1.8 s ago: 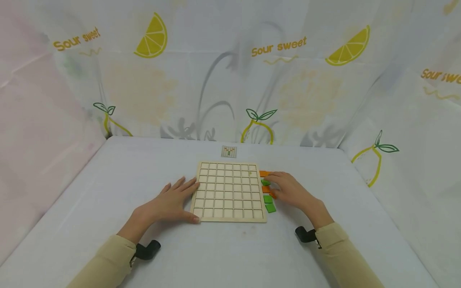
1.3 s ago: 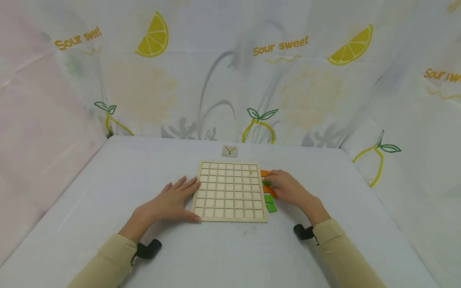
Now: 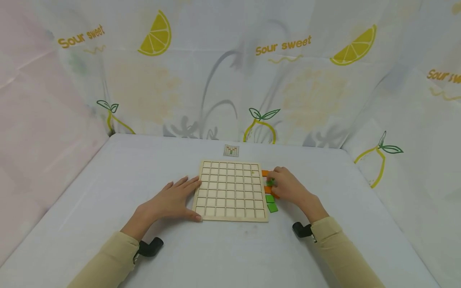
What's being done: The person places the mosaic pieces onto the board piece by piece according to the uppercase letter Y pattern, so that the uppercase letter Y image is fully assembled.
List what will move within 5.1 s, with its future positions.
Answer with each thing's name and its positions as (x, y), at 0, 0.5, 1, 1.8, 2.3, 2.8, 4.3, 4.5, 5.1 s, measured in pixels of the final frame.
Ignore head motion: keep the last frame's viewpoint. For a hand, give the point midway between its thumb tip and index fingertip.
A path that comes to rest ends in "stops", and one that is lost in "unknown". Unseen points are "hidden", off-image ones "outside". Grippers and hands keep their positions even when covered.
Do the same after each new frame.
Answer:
green square mosaic tile: (270, 182) (270, 182) (265, 183) (256, 187) (250, 189) (245, 193) (230, 202) stops
right hand: (267, 187) (266, 185) (262, 185) (254, 189) (248, 191) (243, 196) (229, 205) stops

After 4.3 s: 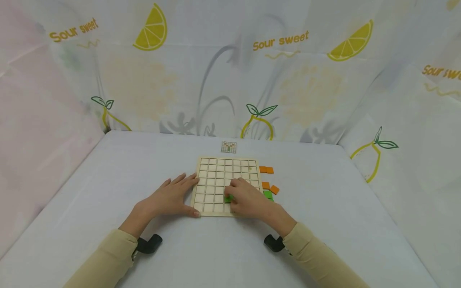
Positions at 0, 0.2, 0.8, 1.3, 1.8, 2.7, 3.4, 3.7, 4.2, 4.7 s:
right hand: (227, 202) (226, 202) (226, 202) (230, 201) (232, 200) (247, 195) (257, 196) (261, 196) stops

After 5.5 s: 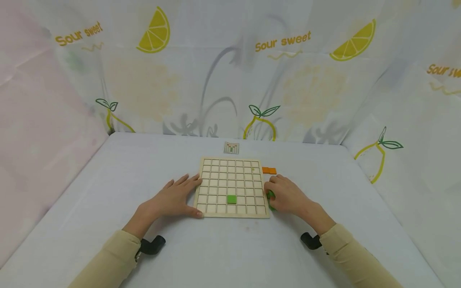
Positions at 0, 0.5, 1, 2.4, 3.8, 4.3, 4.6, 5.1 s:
green square mosaic tile: (271, 195) (270, 194) (269, 193) (250, 189) (238, 189) (235, 190) (233, 191) (230, 191)
right hand: (267, 198) (266, 197) (264, 197) (246, 193) (231, 193) (229, 194) stops

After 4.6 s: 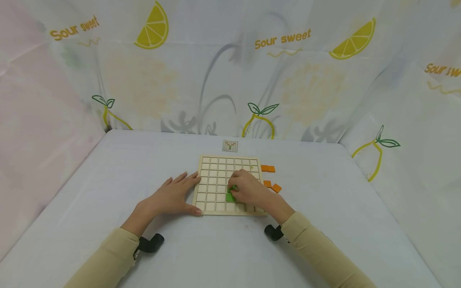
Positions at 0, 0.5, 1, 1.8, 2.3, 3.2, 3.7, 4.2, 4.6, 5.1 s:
right hand: (226, 192) (225, 193) (228, 190) (234, 191) (240, 192) (251, 195) (258, 196) (266, 199) (269, 204) (269, 207)

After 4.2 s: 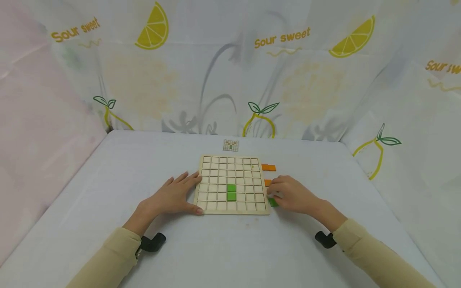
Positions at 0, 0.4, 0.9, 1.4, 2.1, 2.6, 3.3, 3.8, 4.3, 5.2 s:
green square mosaic tile: (273, 202) (273, 202) (273, 202) (274, 202) (274, 202) (275, 201) (275, 200) (274, 197) (273, 194) (269, 188)

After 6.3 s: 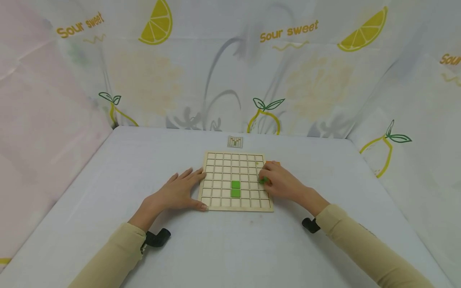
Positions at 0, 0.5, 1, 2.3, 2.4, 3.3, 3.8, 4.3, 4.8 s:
green square mosaic tile: (264, 181) (261, 181) (257, 180) (247, 177) (245, 178) (237, 176) stops
right hand: (261, 183) (259, 184) (254, 183) (243, 180) (242, 179) (232, 178) (232, 178) (233, 178) (235, 178)

